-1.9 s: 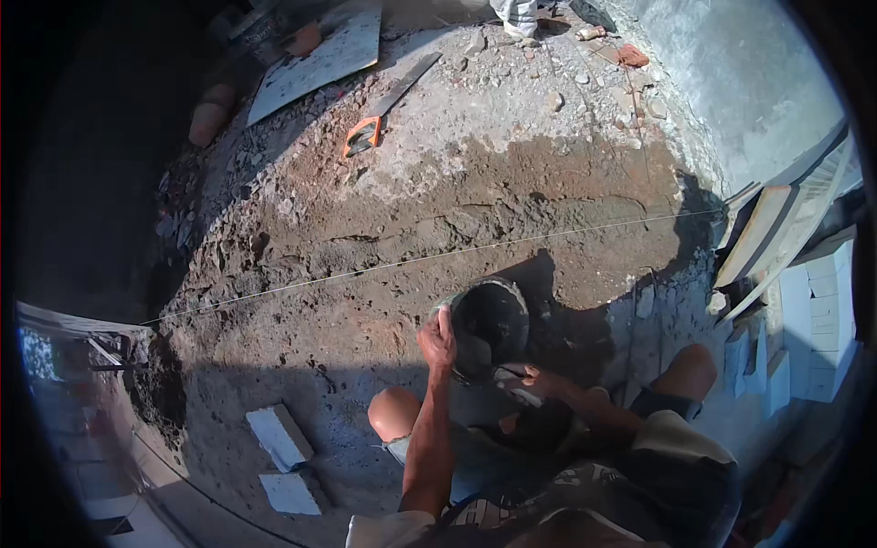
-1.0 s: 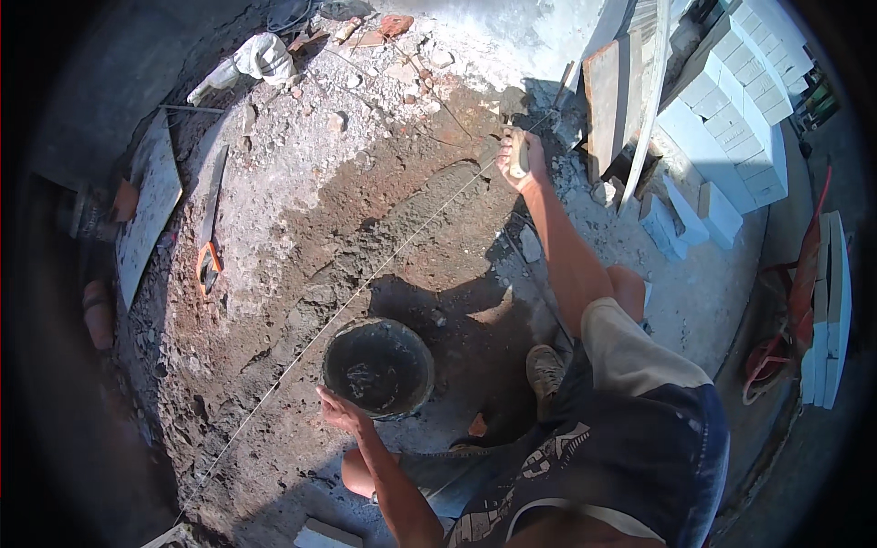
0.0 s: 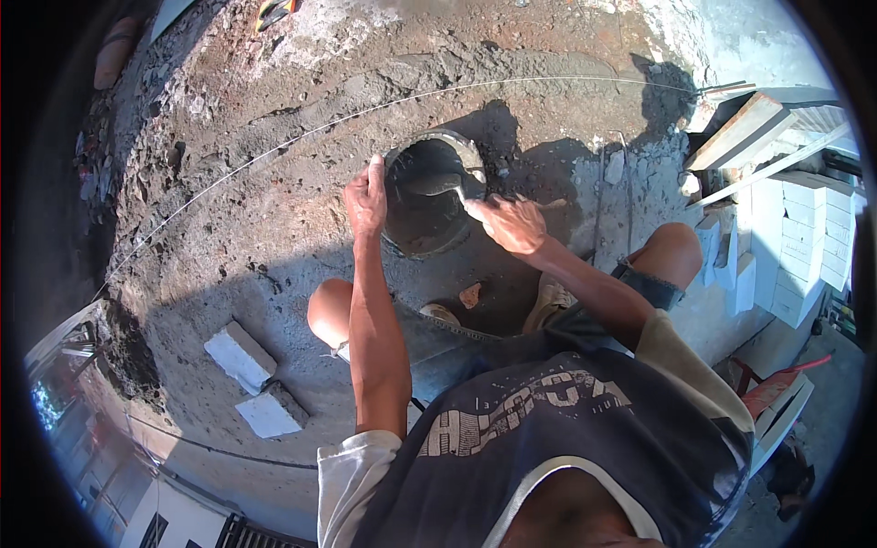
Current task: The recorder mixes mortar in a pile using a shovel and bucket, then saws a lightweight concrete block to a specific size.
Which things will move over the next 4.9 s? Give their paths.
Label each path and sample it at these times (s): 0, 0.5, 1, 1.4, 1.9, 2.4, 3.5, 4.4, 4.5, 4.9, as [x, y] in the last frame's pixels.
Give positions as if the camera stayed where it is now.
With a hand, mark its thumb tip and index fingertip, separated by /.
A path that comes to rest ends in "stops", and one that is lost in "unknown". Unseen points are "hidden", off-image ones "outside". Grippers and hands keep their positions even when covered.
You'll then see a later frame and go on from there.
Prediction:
black mortar bucket: [430, 193] [434, 193] [444, 194] [435, 198] [424, 182] [423, 176] [425, 181] stops
trowel with wooden handle: [449, 189] [427, 180] [468, 188] [439, 240] [644, 112] [686, 120] [667, 117] [645, 105] [664, 109] [605, 110]
left hand: [378, 159]/[382, 186] [385, 162]/[387, 188] [420, 164]/[416, 169] [391, 172]/[395, 181] [350, 164]/[368, 179] [355, 148]/[358, 160] [356, 161]/[364, 172] [368, 159]/[375, 188] [371, 157]/[379, 186] [364, 159]/[374, 187]
right hand: [492, 223]/[478, 210] [465, 214]/[451, 195] [486, 215]/[479, 191] [451, 263]/[448, 254] [646, 193]/[643, 147] [667, 140]/[687, 134] [666, 129]/[666, 133] [643, 122]/[651, 124] [666, 125]/[673, 128] [611, 109]/[602, 119]

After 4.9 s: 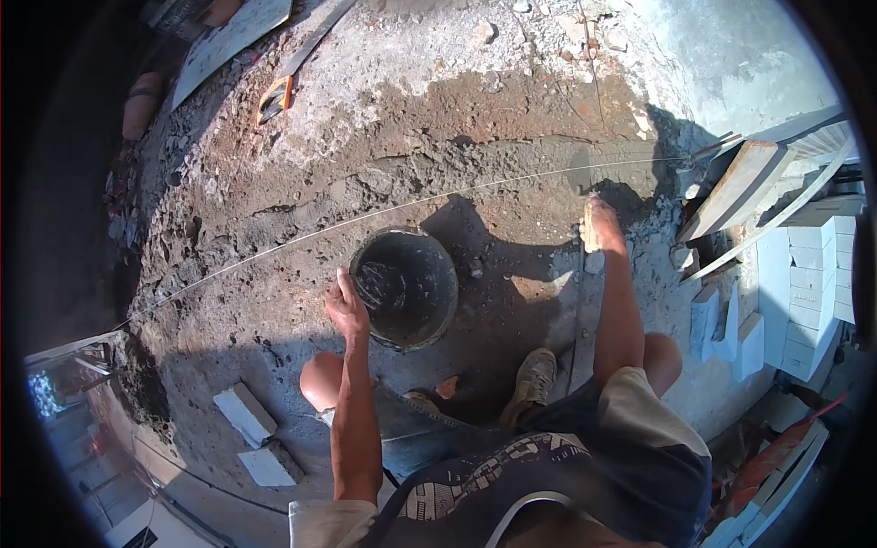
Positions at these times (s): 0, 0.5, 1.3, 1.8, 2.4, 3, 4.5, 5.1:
black mortar bucket: [403, 288] [343, 314] [335, 329] [328, 325] [342, 329] [349, 318] [345, 308] [359, 301]
trowel with wooden handle: [586, 192] [392, 232] [374, 235] [462, 199] [357, 300] [367, 324] [496, 199] [508, 287]
left hand: [340, 268]/[352, 292] [285, 329]/[307, 332] [294, 332]/[309, 333] [287, 333]/[300, 330] [296, 327]/[312, 331] [303, 307]/[317, 324] [291, 306]/[311, 318] [310, 281]/[320, 288]
right hand: [593, 189]/[585, 201] [394, 233]/[397, 239] [378, 241]/[387, 251] [466, 214]/[482, 209] [406, 318]/[376, 305] [410, 345]/[386, 332] [534, 306]/[533, 240] [510, 318]/[524, 301]

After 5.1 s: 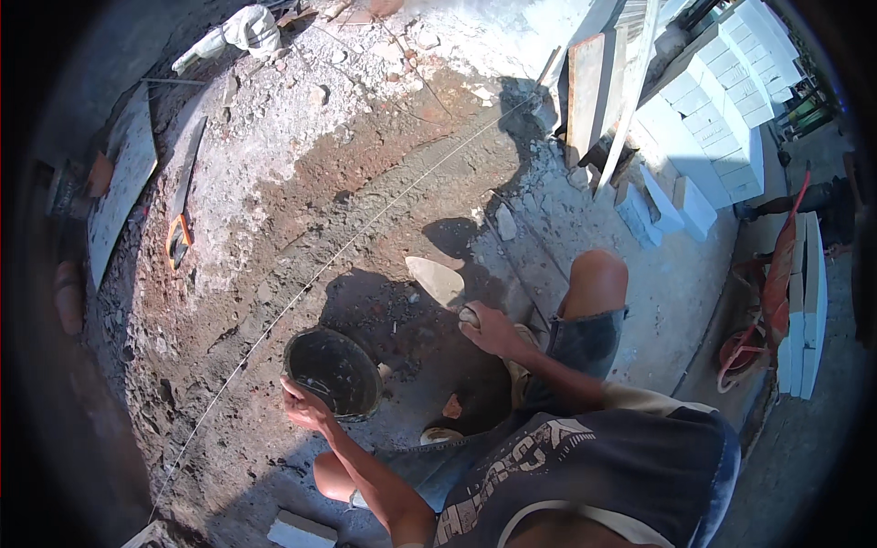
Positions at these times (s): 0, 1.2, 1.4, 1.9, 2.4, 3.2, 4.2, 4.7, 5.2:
black mortar bucket: [332, 374] [354, 357] [375, 339] [372, 339] [366, 342] [359, 340] [350, 355] stops
trowel with wooden handle: [447, 292] [481, 153] [547, 157] [514, 165] [519, 156] [397, 322] [373, 348] stops
left hand: [281, 376]/[294, 380] [306, 363]/[320, 369] [309, 359]/[325, 369] [313, 357]/[327, 365] [316, 356]/[329, 364] [304, 358]/[318, 358] outside/[484, 547] outside outside
right hand: [464, 316]/[468, 295] [508, 163]/[507, 169] [529, 168]/[539, 172] [501, 184]/[515, 179] [520, 154]/[523, 154] [439, 353]/[426, 322] [625, 246]/[617, 213] [626, 394]/[551, 360] [655, 424]/[635, 395]

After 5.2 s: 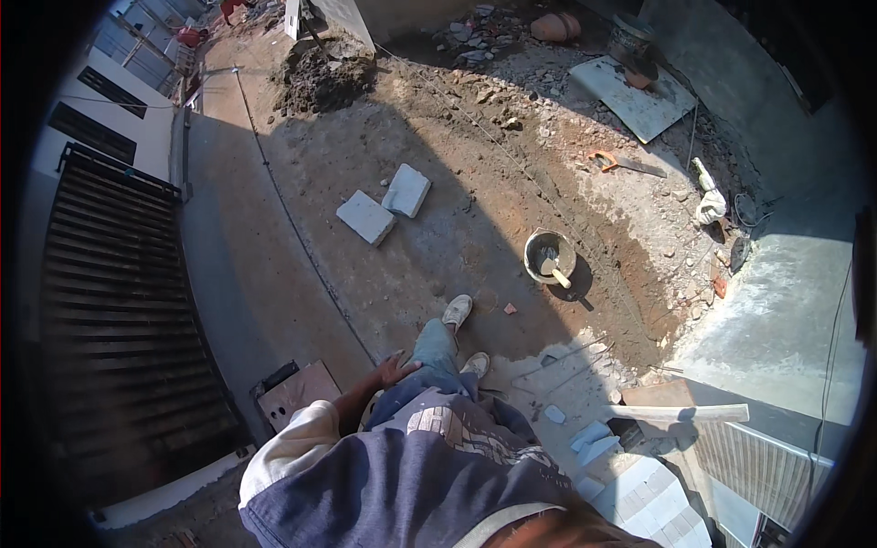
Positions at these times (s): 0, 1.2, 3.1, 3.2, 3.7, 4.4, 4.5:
white lightweight concrete block: [366, 216] [366, 216] [377, 238] [376, 238] [379, 220] [265, 183] [263, 190]
left hand: [416, 366]/[403, 345] [259, 274]/[257, 279] [352, 235]/[353, 247] [354, 240]/[354, 250] [373, 220]/[365, 227] [262, 199]/[250, 190] [260, 209]/[247, 203]
right hand: [519, 399]/[529, 391] [395, 313]/[406, 320] [292, 303]/[317, 311] [292, 304]/[317, 311] [311, 297]/[332, 304] [378, 320]/[390, 313] [374, 313]/[388, 313]

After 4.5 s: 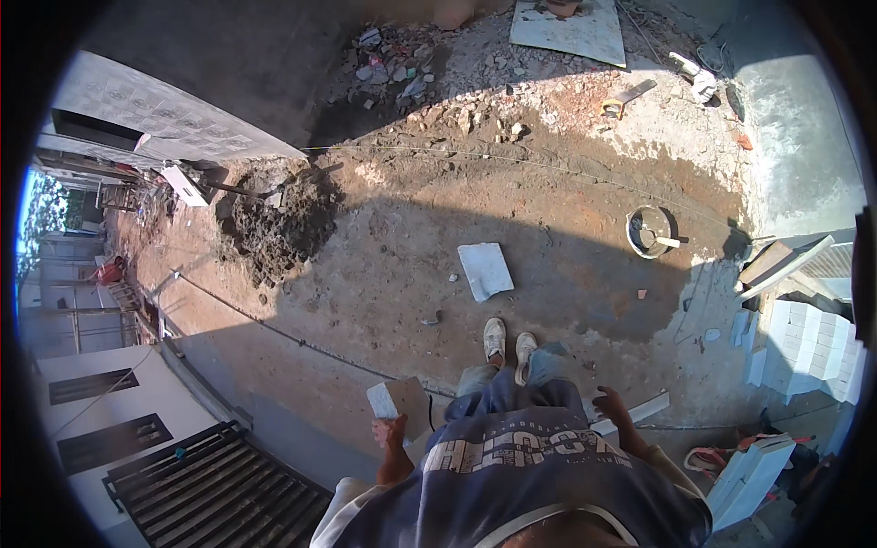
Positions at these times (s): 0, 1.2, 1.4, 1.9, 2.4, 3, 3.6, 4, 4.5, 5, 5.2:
white lightweight concrete block: [397, 406] [501, 224] [505, 205] [529, 198] [615, 343] [572, 420] [395, 401] [329, 322] [359, 237] [374, 221] [370, 220]
hand saw with orange handle: [625, 99] [625, 99] [625, 99] [628, 85] [620, 80] [501, 222] [472, 242] [435, 246] [397, 246] [367, 229] [354, 240]
left hand: [406, 420]/[379, 422] [478, 298]/[438, 298] [497, 281]/[461, 286] [544, 305]/[507, 330] [612, 351]/[587, 384] [583, 418]/[566, 443] [423, 422]/[395, 426] [333, 339]/[317, 324] [343, 249]/[340, 229] [355, 228]/[344, 208] [347, 222]/[338, 210]
right hand: [593, 401]/[596, 389] [621, 135]/[622, 127] [611, 123]/[608, 108] [629, 98]/[621, 88] [642, 65]/[643, 64] [518, 208]/[510, 199] [474, 244]/[489, 236] [445, 256]/[462, 256] [399, 287]/[409, 290] [377, 268]/[384, 262] [366, 276]/[373, 272]

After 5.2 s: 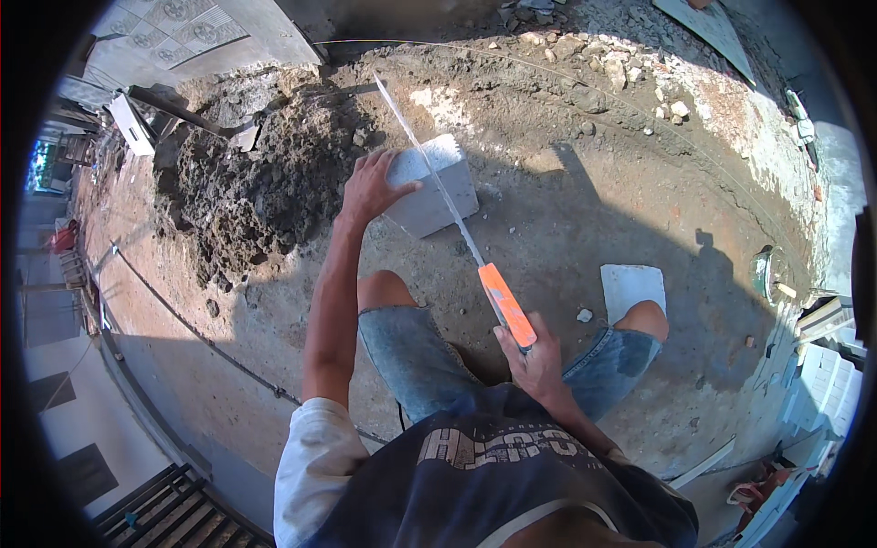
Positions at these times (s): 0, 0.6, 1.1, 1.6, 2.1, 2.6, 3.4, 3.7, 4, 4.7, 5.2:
white lightweight concrete block: [430, 186] [428, 182] [428, 178] [434, 178] [440, 177] [436, 181] [427, 176] [440, 181] [430, 171] [456, 188] [451, 183]
hand saw with orange handle: [462, 227] [455, 218] [449, 215] [446, 199] [436, 164] [431, 171] [438, 195] [462, 205] [478, 259] [462, 193] [449, 170]
left hand: [416, 180]/[394, 150] [406, 154]/[396, 140] [408, 146]/[396, 138] [410, 145]/[397, 144] [418, 142]/[406, 140] [417, 149]/[402, 142] [404, 173]/[393, 142] [418, 177]/[412, 141] [405, 174]/[399, 142] [424, 196]/[426, 161] [431, 186]/[433, 151]
right hand: [500, 331]/[516, 320] [476, 314]/[494, 309] [482, 309]/[500, 276] [478, 279]/[492, 248] [463, 239]/[475, 208] [453, 229]/[466, 201] [488, 267]/[497, 238] [498, 276]/[509, 248] [505, 341]/[519, 310] [484, 270]/[496, 243] [480, 242]/[492, 213]

